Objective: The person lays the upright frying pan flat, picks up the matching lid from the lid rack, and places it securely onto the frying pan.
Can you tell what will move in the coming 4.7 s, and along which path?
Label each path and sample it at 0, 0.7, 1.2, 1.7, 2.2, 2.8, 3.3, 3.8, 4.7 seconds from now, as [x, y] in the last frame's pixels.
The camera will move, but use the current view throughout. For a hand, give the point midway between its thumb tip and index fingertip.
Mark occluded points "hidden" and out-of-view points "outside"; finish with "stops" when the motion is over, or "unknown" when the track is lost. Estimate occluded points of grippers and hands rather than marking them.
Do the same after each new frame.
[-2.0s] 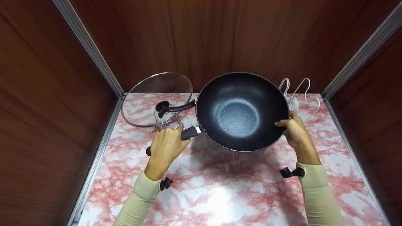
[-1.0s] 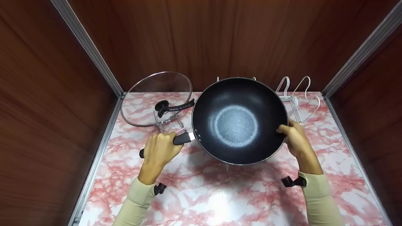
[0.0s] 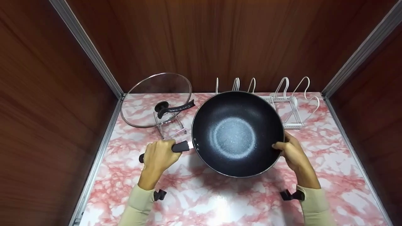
black frying pan: [237, 134] [236, 139] [234, 142] [232, 145] [231, 147] [230, 149] [229, 152] [228, 154] [227, 157]
left hand: [176, 148] [176, 150] [175, 153] [174, 154] [174, 156] [173, 158] [173, 160] [174, 162] [175, 163]
right hand: [276, 136] [273, 143] [271, 146] [269, 148] [267, 151] [265, 153] [263, 157] [262, 158] [261, 162]

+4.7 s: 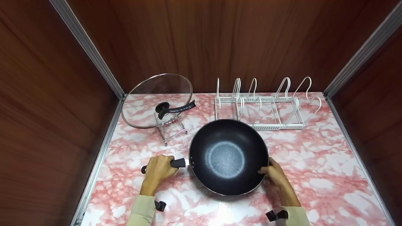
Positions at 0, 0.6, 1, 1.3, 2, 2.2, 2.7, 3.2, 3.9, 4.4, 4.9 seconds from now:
left hand: [175, 164] [176, 164] [176, 164] [176, 164] [176, 164] [177, 165] [179, 165] [181, 165] [180, 157] [178, 150] [175, 141]
right hand: [263, 163] [263, 164] [262, 165] [263, 166] [262, 164] [262, 163] [263, 161] [267, 157] [272, 150] [266, 142] [255, 136]

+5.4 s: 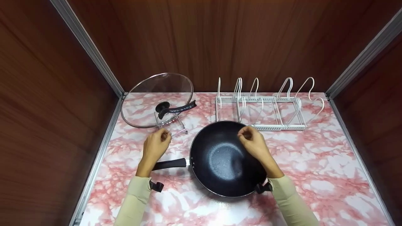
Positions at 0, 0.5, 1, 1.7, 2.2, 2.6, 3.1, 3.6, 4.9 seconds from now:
left hand: [173, 132] [169, 128] [169, 124] [165, 120] [164, 119] [165, 120] [167, 123] stops
right hand: [242, 133] [231, 130] [220, 125] [209, 120] [200, 118] [194, 115] [189, 113] [186, 110] [181, 108]

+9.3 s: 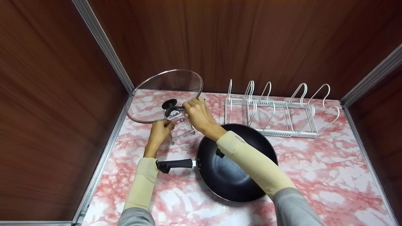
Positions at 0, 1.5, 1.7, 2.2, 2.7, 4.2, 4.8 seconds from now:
glass lid with black handle: [165, 97] [168, 93] [168, 93] [169, 92] [170, 90] [182, 86] [186, 87]
right hand: [188, 107] [191, 105] [192, 105] [193, 103] [195, 102] [205, 99] [209, 100]

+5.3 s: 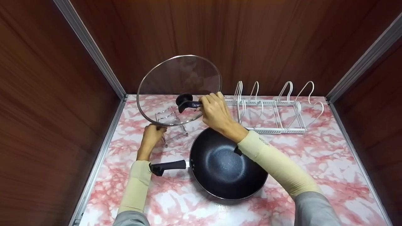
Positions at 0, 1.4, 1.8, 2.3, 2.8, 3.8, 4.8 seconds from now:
glass lid with black handle: [180, 91] [185, 99] [187, 103] [191, 108] [193, 112] [201, 125] [206, 136]
left hand: [169, 126] [169, 125] [169, 126] [167, 125] [167, 123] [164, 124] [170, 140]
right hand: [204, 102] [204, 108] [205, 110] [208, 112] [210, 115] [219, 124] [224, 133]

